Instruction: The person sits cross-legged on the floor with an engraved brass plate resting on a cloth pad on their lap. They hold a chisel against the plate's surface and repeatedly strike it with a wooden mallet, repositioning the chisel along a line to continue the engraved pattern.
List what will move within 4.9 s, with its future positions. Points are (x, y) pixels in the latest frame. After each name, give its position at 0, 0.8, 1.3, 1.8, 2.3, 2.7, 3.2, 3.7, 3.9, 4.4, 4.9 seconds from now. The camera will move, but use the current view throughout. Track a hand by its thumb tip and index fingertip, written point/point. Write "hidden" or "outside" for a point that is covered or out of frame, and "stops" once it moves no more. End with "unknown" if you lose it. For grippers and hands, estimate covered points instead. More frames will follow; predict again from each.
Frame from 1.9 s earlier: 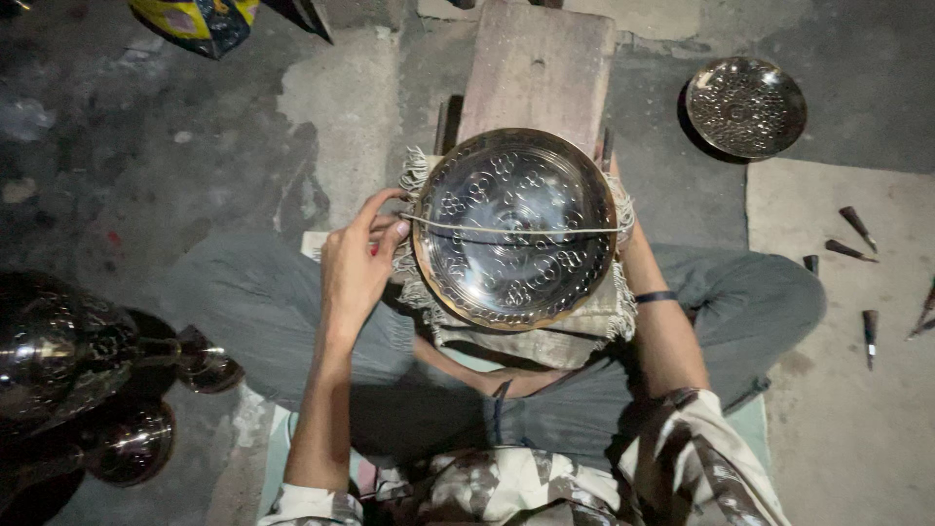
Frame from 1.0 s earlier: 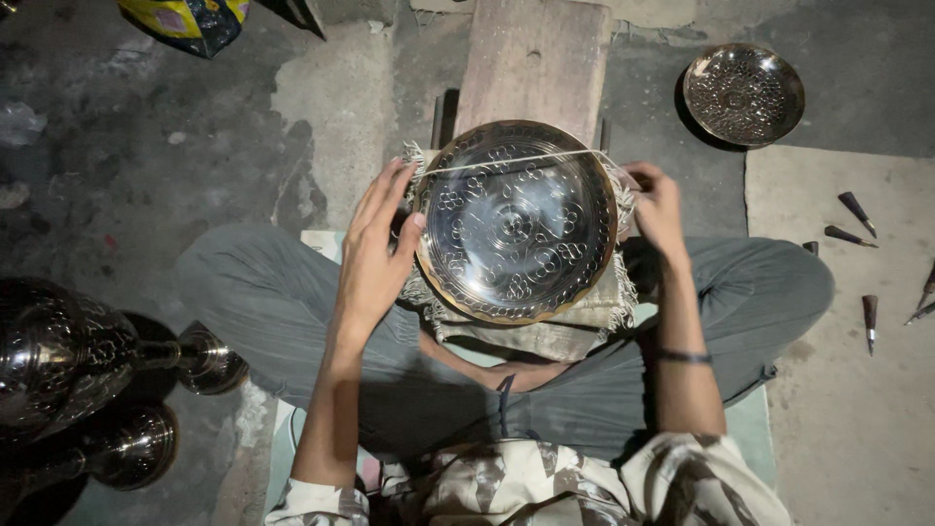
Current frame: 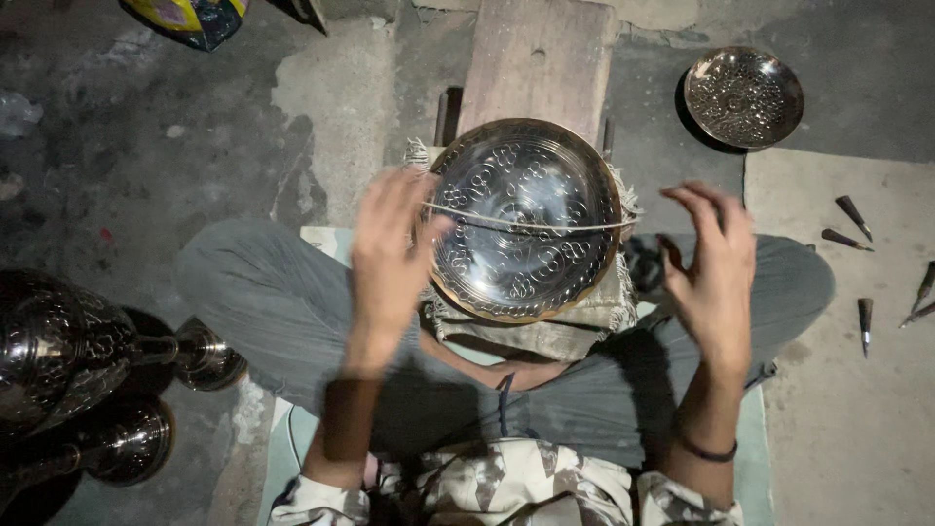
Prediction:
left hand: (454, 216)/(435, 173) (516, 254)/(515, 219) (518, 251)/(516, 214) (499, 243)/(506, 208) (488, 237)/(490, 210) (416, 242)/(413, 216) (308, 319)/(290, 319) (407, 365)/(395, 361) (406, 355)/(392, 350) (457, 437)/(452, 425) (440, 448)/(436, 433)
right hand: (663, 240)/(674, 196) (532, 245)/(531, 220) (595, 228)/(599, 194) (641, 235)/(642, 223) (639, 263)/(644, 236) (644, 260)/(655, 250) (651, 260)/(667, 251) (724, 280)/(739, 275) (738, 292)/(752, 283) (740, 381)/(759, 362) (688, 406)/(732, 370)

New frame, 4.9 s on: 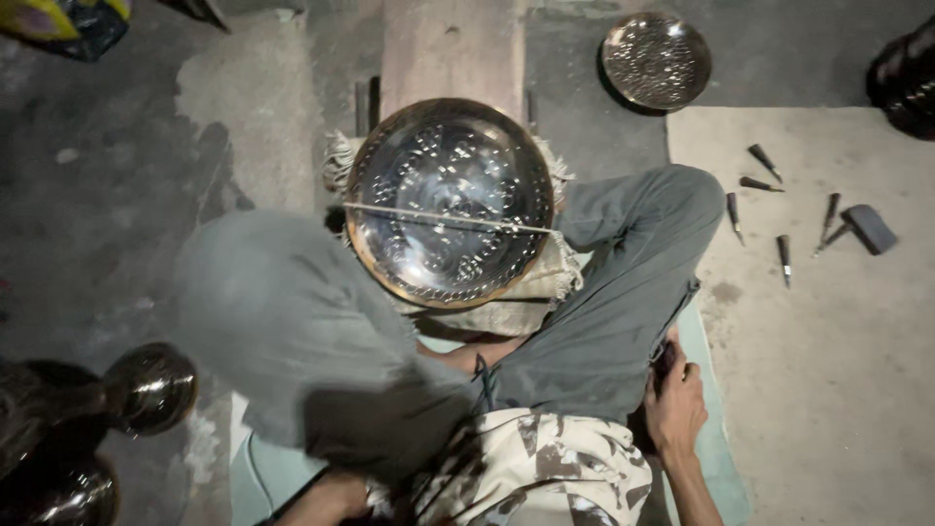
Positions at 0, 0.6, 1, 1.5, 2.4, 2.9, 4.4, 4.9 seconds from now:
white string: (450, 219) (450, 219) (450, 219) (450, 219) (450, 219) (450, 219) (450, 151) (434, 163)
metal engraving chisel: hidden hidden (502, 97) (453, 124) (474, 119) (591, 46) (404, 161) (401, 161)
left hand: (417, 445)/(412, 430) (408, 388)/(396, 373) (396, 380)/(382, 367) (375, 372)/(362, 359) (389, 375)/(372, 354) (301, 336)/(294, 263) (430, 181)/(423, 148) (427, 183)/(418, 153)
right hand: (645, 359)/(679, 318) (778, 174)/(800, 162) (510, 102)/(494, 90) (483, 156)/(453, 146) (499, 148)/(477, 136) (625, 31)/(633, 22) (568, 162)/(601, 121) (713, 278)/(747, 265)

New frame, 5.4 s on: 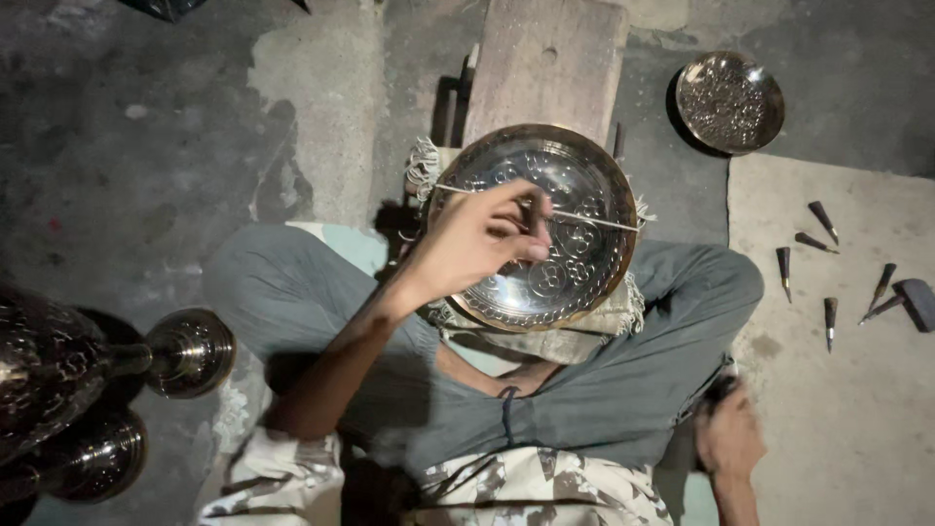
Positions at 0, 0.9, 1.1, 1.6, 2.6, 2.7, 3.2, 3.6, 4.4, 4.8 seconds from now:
metal engraving chisel: (527, 213) (530, 193) (474, 202) (493, 280) (481, 294) (479, 293) (483, 292) hidden hidden (534, 240)
wooden stick mallet: (716, 397) (713, 278) (665, 280) (626, 359) (626, 359) (626, 359) (626, 359) (626, 359) (626, 359) (638, 350)
left hand: (545, 245)/(553, 210) (550, 233)/(556, 196) (497, 232)/(493, 206) (498, 230)/(529, 214) (480, 255)/(499, 181) (480, 255)/(500, 180) (483, 246)/(506, 170) (530, 279)/(580, 182) (486, 274)/(518, 228) (541, 270)/(553, 250)
right hand: (694, 389)/(746, 361) (678, 306)/(697, 303) (664, 315)/(695, 290) (592, 313)/(627, 282) (581, 285)/(579, 273) (587, 278)/(585, 275) (610, 279)/(613, 259) (629, 245)/(612, 265) (633, 304)/(619, 313) (630, 330)/(633, 290)

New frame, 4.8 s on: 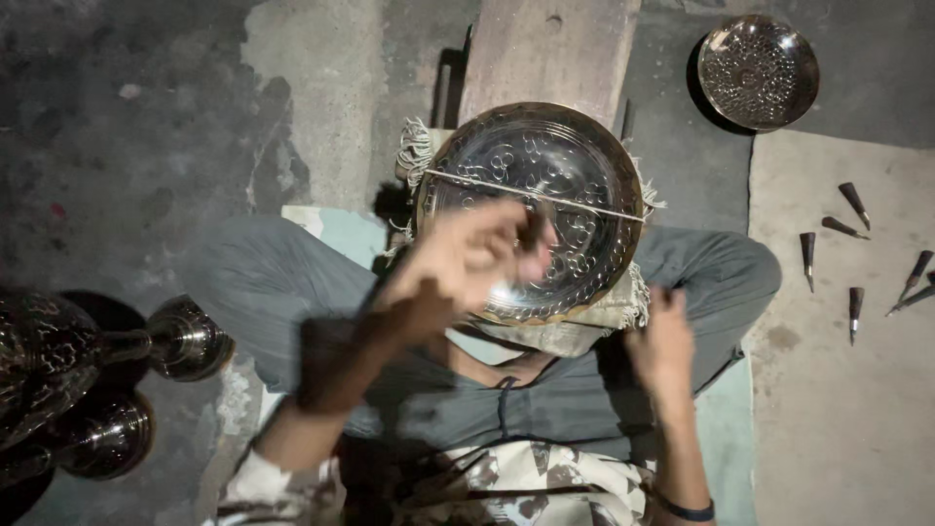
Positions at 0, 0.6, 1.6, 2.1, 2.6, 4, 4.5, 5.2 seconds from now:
metal engraving chisel: (529, 231) (527, 184) (590, 213) (590, 238) (585, 230) (506, 226) (577, 216) (591, 238)
wooden stick mallet: (643, 343) (723, 290) (690, 262) (703, 288) (695, 260) (541, 192) (728, 252) (668, 280)
left hand: (535, 263)/(550, 241) (541, 221)/(540, 176) (552, 225)/(597, 204) (554, 242)/(610, 230) (556, 242)/(592, 215) (516, 230)/(516, 215) (541, 228)/(581, 196) (567, 245)/(610, 226)
right hand: (636, 320)/(641, 278) (718, 288)/(754, 271) (686, 291)/(739, 242) (655, 317)/(711, 266) (667, 305)/(696, 239) (606, 214)/(564, 148) (664, 290)/(735, 263) (663, 329)/(727, 271)

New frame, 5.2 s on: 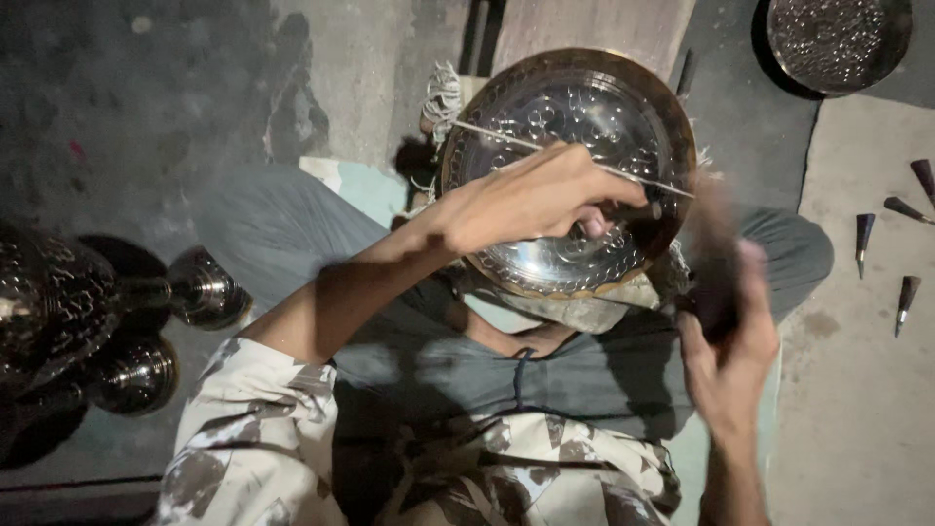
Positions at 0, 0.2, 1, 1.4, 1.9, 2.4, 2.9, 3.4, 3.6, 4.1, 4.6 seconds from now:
metal engraving chisel: (628, 210) (632, 228) (617, 201) (614, 197) (574, 185) (542, 184) (577, 192) (606, 190) (606, 201) (618, 233) (593, 199)
wooden stick mallet: (714, 263) (696, 288) (835, 203) (801, 211) (615, 153) (570, 121) (705, 171) (841, 182) (730, 220) (691, 259) (665, 211)
left hand: (602, 216)/(651, 199) (594, 229)/(654, 220) (579, 207)/(626, 182) (571, 205)/(613, 185) (552, 205)/(583, 168) (533, 199)/(543, 190) (570, 208)/(589, 170) (568, 202)/(609, 176) (569, 211)/(616, 186) (584, 231)/(634, 216) (552, 221)/(606, 195)
right hand: (696, 312)/(779, 255) (672, 332)/(736, 279) (727, 271)/(855, 228) (705, 279)/(760, 185) (675, 226)/(650, 111) (658, 183)/(582, 95) (706, 259)/(747, 151) (732, 255)/(825, 187) (703, 288)/(743, 201) (679, 318)/(723, 239) (702, 282)/(717, 197)

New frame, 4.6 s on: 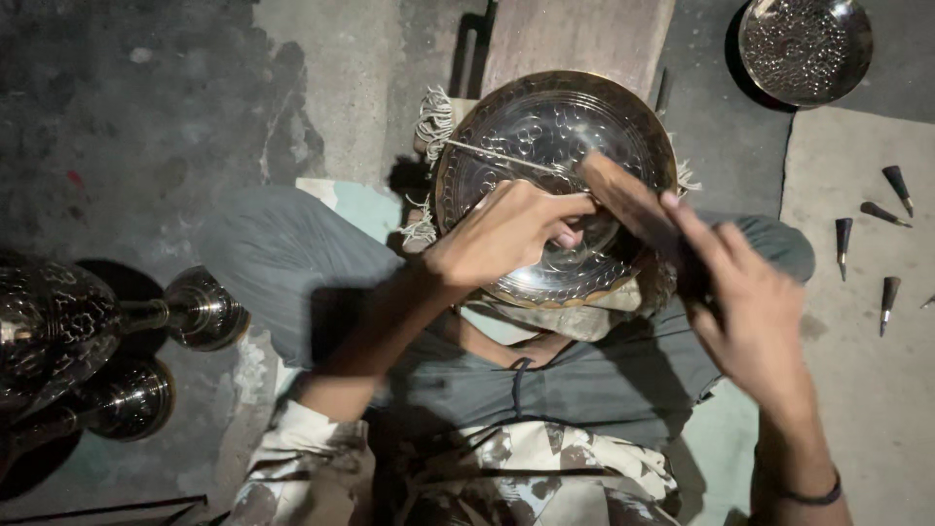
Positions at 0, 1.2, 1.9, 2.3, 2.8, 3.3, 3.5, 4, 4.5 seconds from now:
metal engraving chisel: (581, 209) (549, 205) (579, 208) (600, 234) (594, 223) (569, 215) (553, 214) (577, 202) (574, 212)
wooden stick mallet: (650, 219) (625, 164) (724, 171) (718, 255) (692, 259) (622, 182) (588, 155) (722, 162) (623, 193)
left hand: (543, 231)/(594, 205) (546, 225)/(549, 193) (544, 234)/(576, 199) (566, 240)/(609, 220) (557, 234)/(601, 210) (536, 226)/(569, 197) (540, 228)/(551, 204) (557, 225)/(570, 204) (557, 227)/(567, 209)
right hand: (689, 286)/(699, 204) (663, 249)/(661, 136) (695, 261)/(698, 192) (688, 321)/(714, 242) (692, 318)/(728, 239) (679, 264)/(647, 164) (675, 250)/(620, 158) (691, 240)/(716, 175) (699, 245)/(685, 172)

